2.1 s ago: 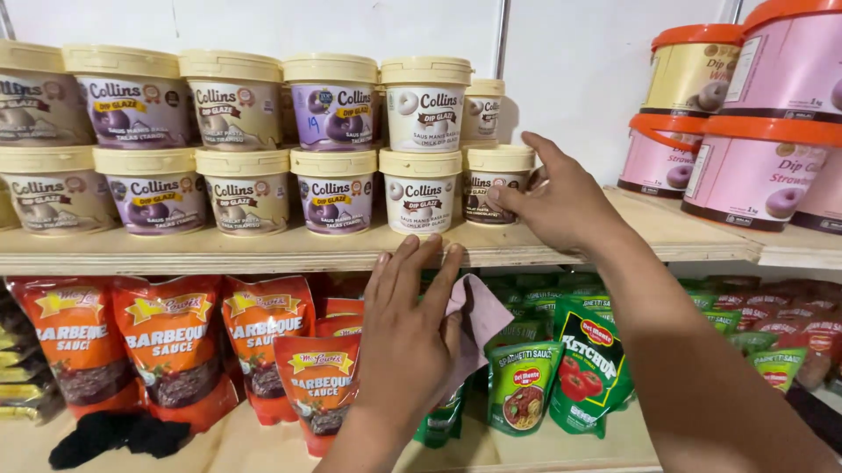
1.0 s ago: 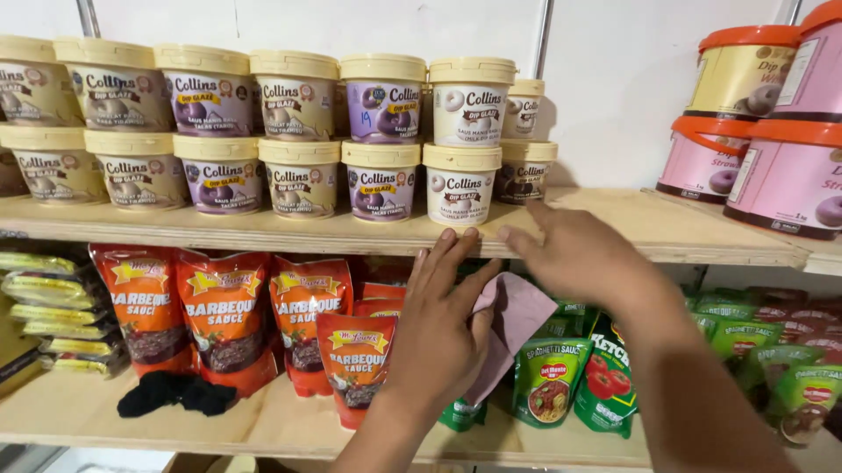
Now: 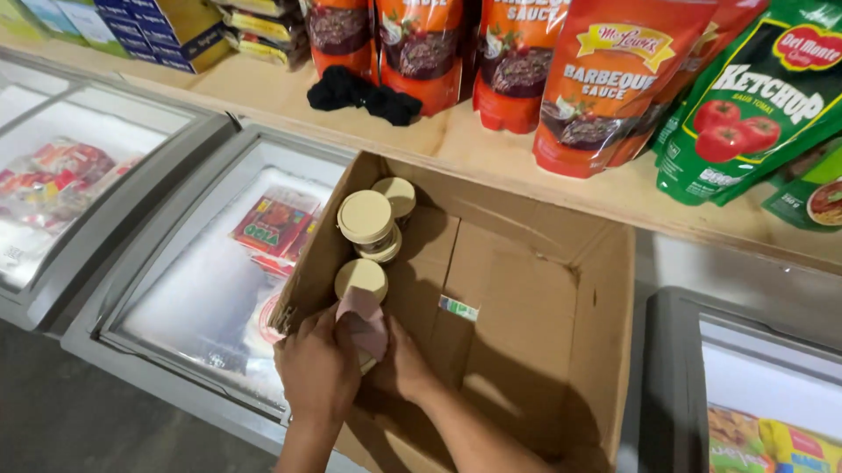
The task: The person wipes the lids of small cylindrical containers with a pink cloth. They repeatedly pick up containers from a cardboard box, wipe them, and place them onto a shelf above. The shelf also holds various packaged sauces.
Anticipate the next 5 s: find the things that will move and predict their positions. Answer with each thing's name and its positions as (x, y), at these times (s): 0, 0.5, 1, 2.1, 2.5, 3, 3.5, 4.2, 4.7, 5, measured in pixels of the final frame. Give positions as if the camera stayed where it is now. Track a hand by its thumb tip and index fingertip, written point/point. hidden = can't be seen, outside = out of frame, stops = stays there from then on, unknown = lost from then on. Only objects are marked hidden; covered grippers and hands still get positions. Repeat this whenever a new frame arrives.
pink cloth: (363, 322) (465, 272) (592, 267) (590, 284) (613, 332) (602, 284) (603, 288) (649, 273) (610, 254) (639, 290)
brown Collins glaze tub with cream lid: (368, 357) (520, 342) (620, 314) (626, 325) (645, 271) hidden hidden hidden hidden hidden
left hand: (342, 318)/(340, 302) (402, 236)/(426, 233) (581, 259)/(577, 250) (508, 230)/(560, 244) (639, 313)/(596, 230) (615, 230)/(613, 181) (623, 305)/(597, 236) (659, 298)/(634, 231) (646, 321)/(685, 303) (653, 322)/(638, 221)
right hand: (353, 368)/(371, 306) (478, 357)/(518, 295) (547, 314)/(594, 271) (559, 291)/(563, 273) (559, 312)/(552, 292) (553, 307)/(581, 265) (545, 320)/(578, 275) (568, 293)/(590, 255) (554, 302)/(595, 272) (565, 300)/(609, 257)

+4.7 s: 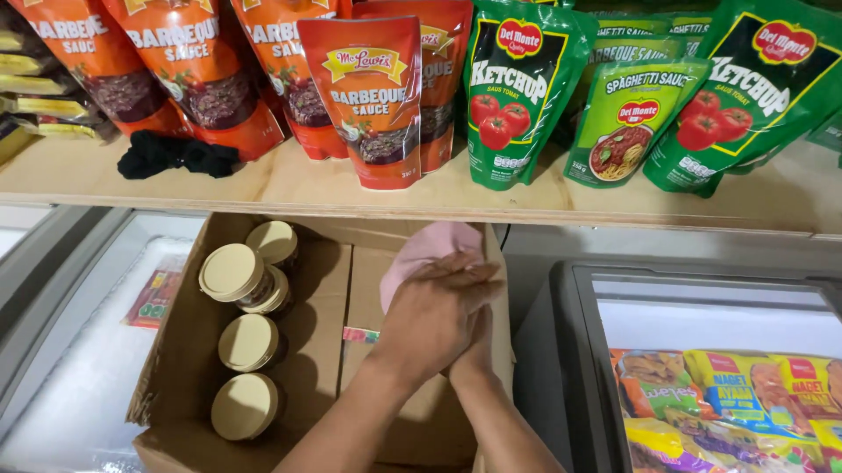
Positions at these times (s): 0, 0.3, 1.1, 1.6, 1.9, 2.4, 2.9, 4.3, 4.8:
pink cloth: (428, 256) (449, 284) (461, 293) (439, 271) (473, 299) (435, 286) (460, 281) (442, 292) outside
brown Collins glaze tub with cream lid: hidden hidden hidden (442, 311) (451, 302) (468, 285) hidden (582, 213) outside
left hand: (474, 309)/(498, 283) (465, 311)/(436, 221) (472, 243)/(487, 208) (438, 246)/(414, 238) (473, 277)/(450, 261) (432, 249)/(418, 237) (466, 304)/(429, 222) (386, 272)/(404, 254) outside
right hand: (427, 308)/(455, 269) (389, 313)/(413, 262) (419, 319)/(463, 265) (410, 323)/(437, 266) (404, 299)/(428, 253) (411, 303)/(474, 249) (424, 301)/(453, 257) (522, 239)/(597, 193) outside

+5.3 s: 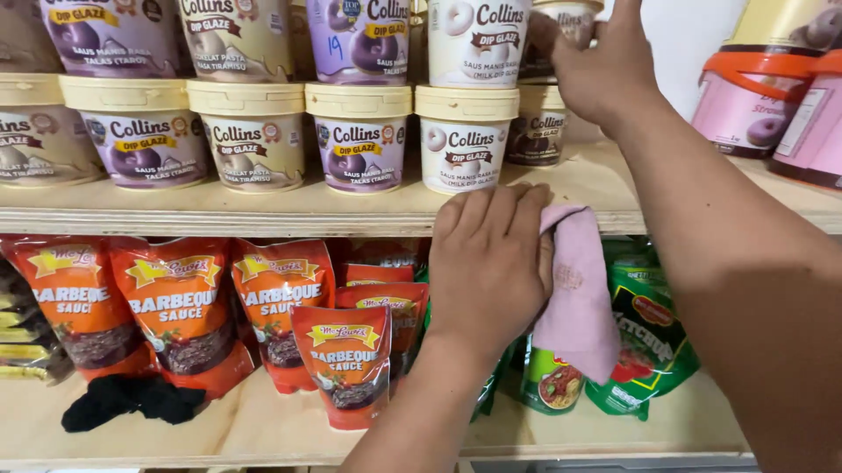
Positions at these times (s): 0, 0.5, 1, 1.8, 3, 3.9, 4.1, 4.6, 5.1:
pink cloth: (576, 292) (581, 236) (508, 407) outside outside outside outside outside outside
brown Collins glaze tub with cream lid: (563, 33) (532, 60) (544, 87) hidden hidden hidden hidden hidden hidden
left hand: (546, 232)/(543, 187) (546, 182)/(538, 168) (487, 335)/(454, 367) outside outside outside outside outside outside
right hand: (549, 29)/outside (526, 101)/(604, 41) (527, 309)/(555, 337) outside outside outside outside outside outside

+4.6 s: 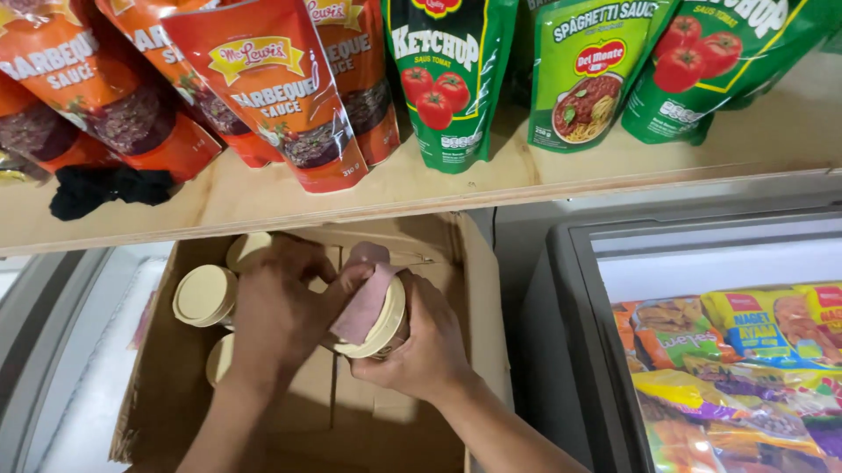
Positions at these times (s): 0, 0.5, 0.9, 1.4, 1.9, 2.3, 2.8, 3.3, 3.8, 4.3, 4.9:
pink cloth: (364, 292) (396, 262) (406, 265) (432, 292) (418, 327) (399, 298) (407, 314) (368, 254) (386, 286) (296, 190) outside
brown Collins glaze tub with cream lid: (378, 322) (402, 304) (419, 306) (420, 303) (421, 300) (421, 298) (421, 300) (418, 290) (377, 268) (448, 246) hidden
left hand: (369, 283)/(318, 267) (393, 292)/(385, 256) (400, 326)/(398, 294) (416, 276)/(372, 223) (422, 286)/(430, 264) (415, 249)/(409, 231) (424, 344)/(416, 251) (427, 303)/(426, 255) (439, 314)/(428, 288) (307, 159)/(309, 154) outside
right hand: (355, 351)/(381, 288) (369, 317)/(401, 268) (377, 311)/(422, 257) (398, 283)/(383, 268) (392, 315)/(396, 300) (373, 335)/(416, 267) (389, 340)/(407, 273) (369, 314)/(389, 277) (378, 325)/(393, 289) (438, 283)/(432, 231) unknown

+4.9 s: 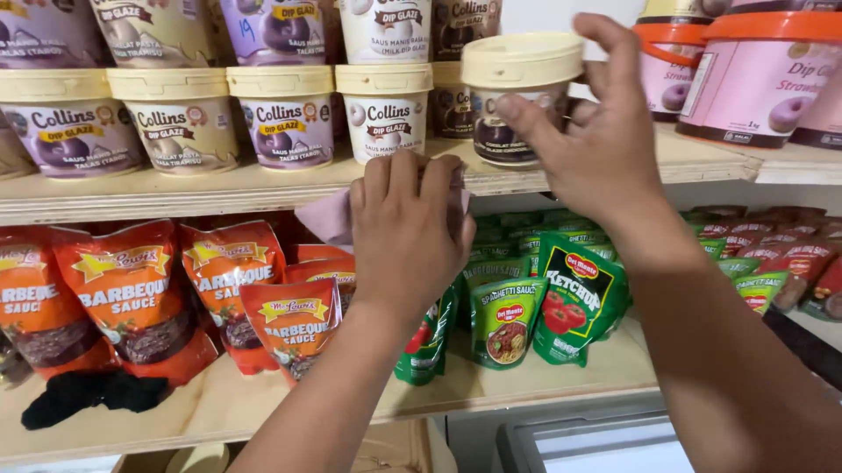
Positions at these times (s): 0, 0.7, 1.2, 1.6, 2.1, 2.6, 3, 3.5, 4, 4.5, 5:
pink cloth: (335, 217) (366, 346) outside outside outside outside outside outside outside outside outside
brown Collins glaze tub with cream lid: (518, 100) (472, 110) stops
brown Collins glaze tub with cream lid: (200, 461) (200, 461) (200, 461) outside outside hidden hidden hidden hidden hidden outside
left hand: (466, 213)/(456, 164) (336, 276)/(356, 298) outside outside outside outside outside outside outside outside outside
right hand: (516, 104)/(587, 22) (416, 324)/(444, 258) outside outside (320, 465)/(321, 470) (343, 472)/(332, 459) outside/(308, 458) outside/(318, 448) outside outside/(304, 472) (352, 438)/(351, 461)

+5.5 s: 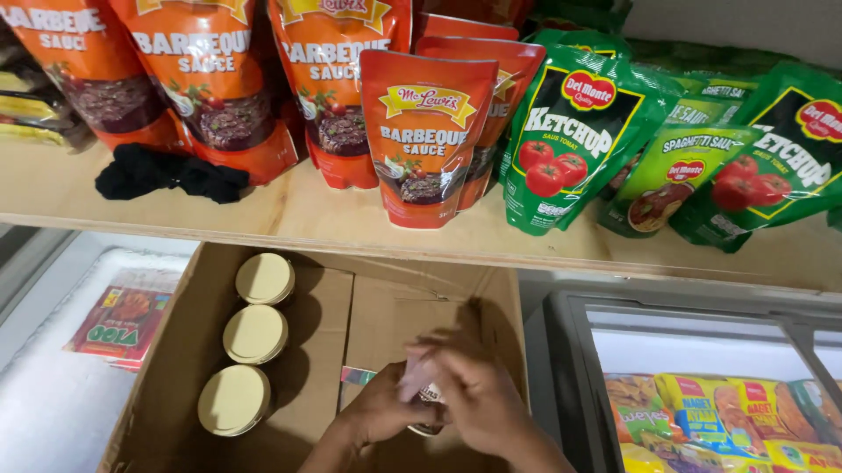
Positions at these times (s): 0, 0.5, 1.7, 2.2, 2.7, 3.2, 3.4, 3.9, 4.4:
pink cloth: (421, 372) (547, 328) outside outside (389, 317) (367, 368) (385, 352) (361, 316) (359, 343)
brown Collins glaze tub with cream lid: (424, 405) (484, 344) hidden outside hidden hidden hidden hidden hidden
brown Collins glaze tub with cream lid: (234, 401) (234, 401) (234, 401) (234, 401) (234, 401) (251, 416) (288, 405) (374, 380) (374, 380)
left hand: (442, 418)/(434, 376) (511, 362)/(496, 328) outside outside (347, 339)/(320, 306) (324, 401)/(257, 357) (355, 373)/(346, 341) (354, 304)/(363, 317) (333, 323)/(337, 339)
right hand: (431, 359)/(423, 362) (547, 342)/(517, 324) unknown

